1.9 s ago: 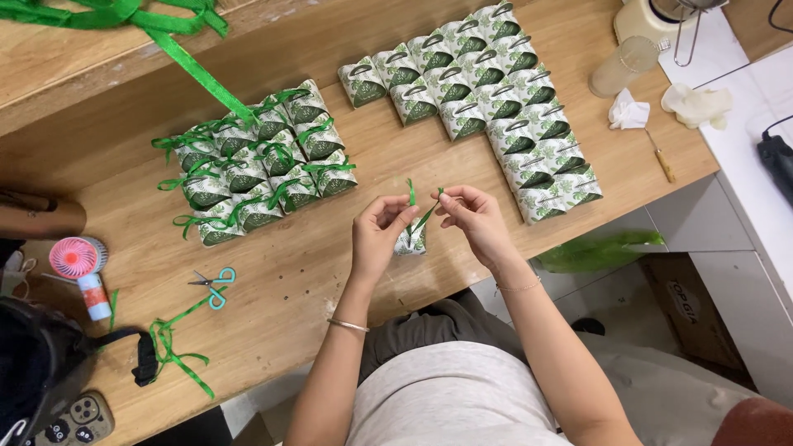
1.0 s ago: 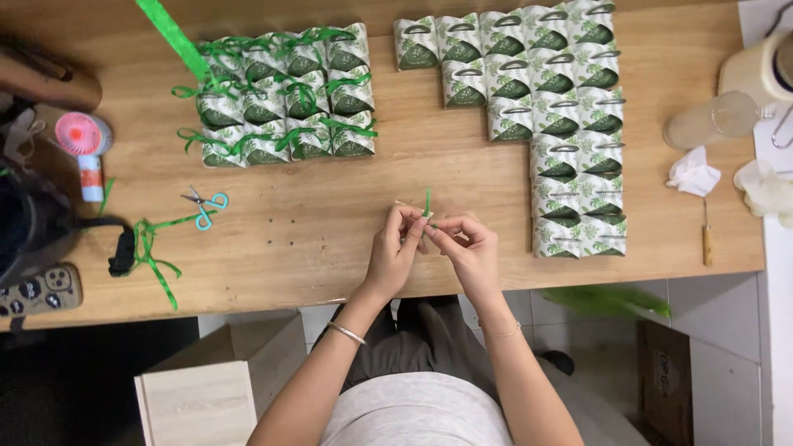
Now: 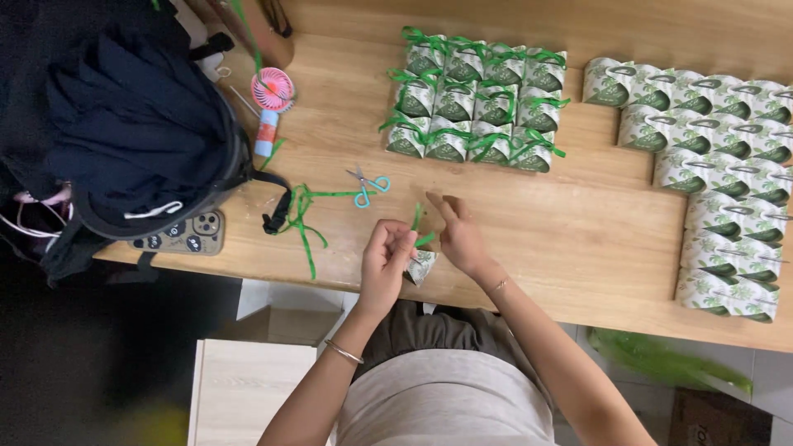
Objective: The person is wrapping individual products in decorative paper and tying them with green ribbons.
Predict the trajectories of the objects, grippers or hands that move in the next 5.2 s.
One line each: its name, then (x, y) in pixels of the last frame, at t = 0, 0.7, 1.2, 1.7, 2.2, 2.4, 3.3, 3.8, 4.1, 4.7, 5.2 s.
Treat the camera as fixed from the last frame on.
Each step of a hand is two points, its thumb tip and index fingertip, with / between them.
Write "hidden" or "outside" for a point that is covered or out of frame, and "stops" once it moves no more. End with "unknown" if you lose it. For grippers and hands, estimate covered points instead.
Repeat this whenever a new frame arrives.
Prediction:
small leaf-patterned gift box: (420, 265) (378, 265) (379, 257) (377, 251) (388, 262) (389, 262) (384, 262) (384, 261) (383, 263) (379, 256) (378, 254)
green ribbon strip: (420, 234) (361, 223) (361, 237) (361, 236) (359, 248) (359, 249) (354, 246) (349, 247) (349, 247) (342, 247) (354, 258)
small turquoise-handled scissors: (368, 187) (383, 195) (412, 211) (404, 235) (371, 224) (369, 226) (362, 221) (363, 221) (363, 220) (358, 200) (339, 191)
left hand: (413, 236)/(412, 236) (352, 213)/(356, 214) (356, 215)/(361, 216) (355, 212)/(362, 212) (356, 214)/(362, 215) (356, 214)/(360, 215) (353, 211)/(353, 214) (351, 211)/(351, 214) (350, 211)/(350, 214) (342, 211)/(343, 213) (344, 237)/(346, 240)
right hand: (443, 236)/(428, 208) (387, 204)/(401, 188) (420, 223)/(436, 217) (407, 237)/(409, 236) (373, 240)/(387, 235) (371, 241)/(385, 235) (365, 237)/(383, 237) (364, 238)/(383, 237) (366, 236)/(384, 237) (364, 215)/(375, 217) (346, 206)/(361, 198)

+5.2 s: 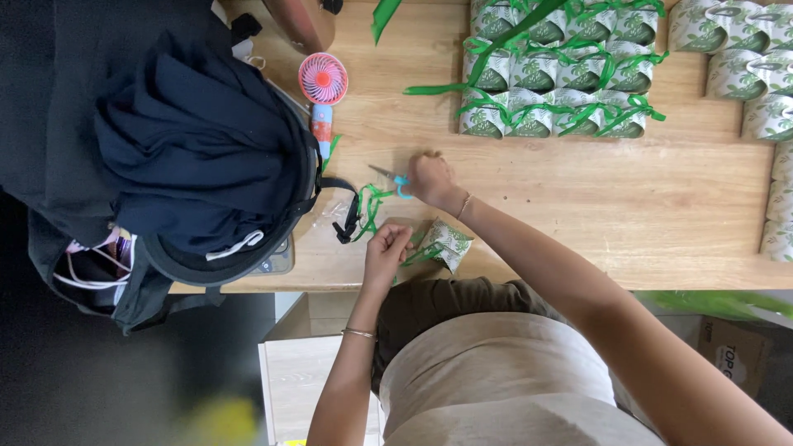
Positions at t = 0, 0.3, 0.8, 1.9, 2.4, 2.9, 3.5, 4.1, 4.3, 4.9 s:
small leaf-patterned gift box: (446, 245) (439, 241) (435, 232) (635, 237) (643, 238) (647, 245) (660, 237) (659, 230) (655, 228) (622, 222)
green ribbon strip: (421, 251) (417, 245) (414, 211) (654, 195) (663, 196) (663, 210) (683, 201) (675, 213) (671, 213) (619, 217)
small turquoise-handled scissors: (396, 181) (409, 169) (414, 155) stops
left hand: (407, 231)/(409, 233) (406, 233)/(409, 233) (411, 198)/(406, 189) (688, 166)/(669, 156) (683, 164)/(671, 161) (690, 198)/(684, 186) (678, 191)/(667, 177) (677, 208)/(674, 196) (656, 201)/(645, 186) (563, 178)/(551, 174)
right hand: (401, 194)/(415, 184) (416, 177)/(427, 166) (426, 239)/(416, 216) (649, 210)/(647, 200) (683, 192)/(678, 187) (670, 206)/(665, 206) (706, 208)/(715, 196) (685, 220)/(674, 211) (703, 223)/(699, 221) (674, 254)/(673, 263)

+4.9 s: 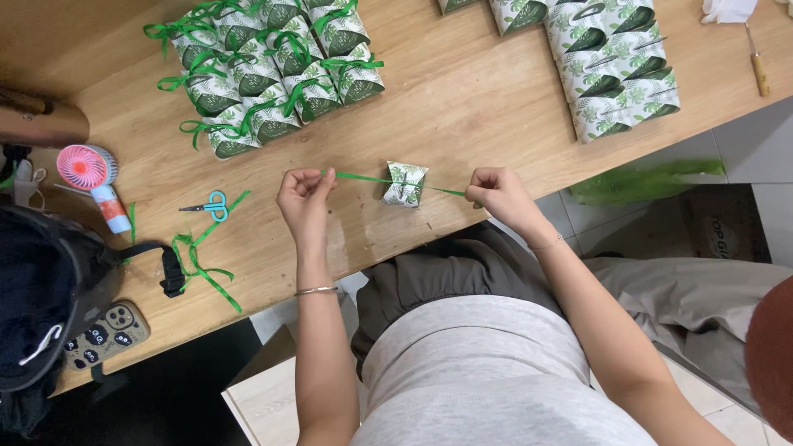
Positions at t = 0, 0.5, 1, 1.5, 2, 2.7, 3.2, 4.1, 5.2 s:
small leaf-patterned gift box: (404, 185) (421, 188) (414, 186) (425, 182) (426, 189) (430, 181) (439, 183) (436, 185) (443, 192)
green ribbon strip: (399, 182) (411, 186) (412, 179) (424, 173) (425, 175) (431, 162) (437, 169) (428, 182) (438, 175)
left hand: (330, 172)/(317, 173) (336, 203)/(324, 208) (403, 196)/(388, 173) (411, 183)/(402, 187) (417, 175)/(421, 171) (425, 170)/(429, 163) (438, 181)/(429, 173) (432, 178)/(426, 178) (433, 185)/(433, 179)
right hand: (469, 192)/(474, 199) (487, 158)/(500, 168) (438, 188)/(431, 158) (437, 178)/(444, 174) (440, 173)/(433, 178) (447, 160)/(441, 156) (447, 167)/(446, 160) (438, 174)/(436, 171) (436, 169)/(438, 171)

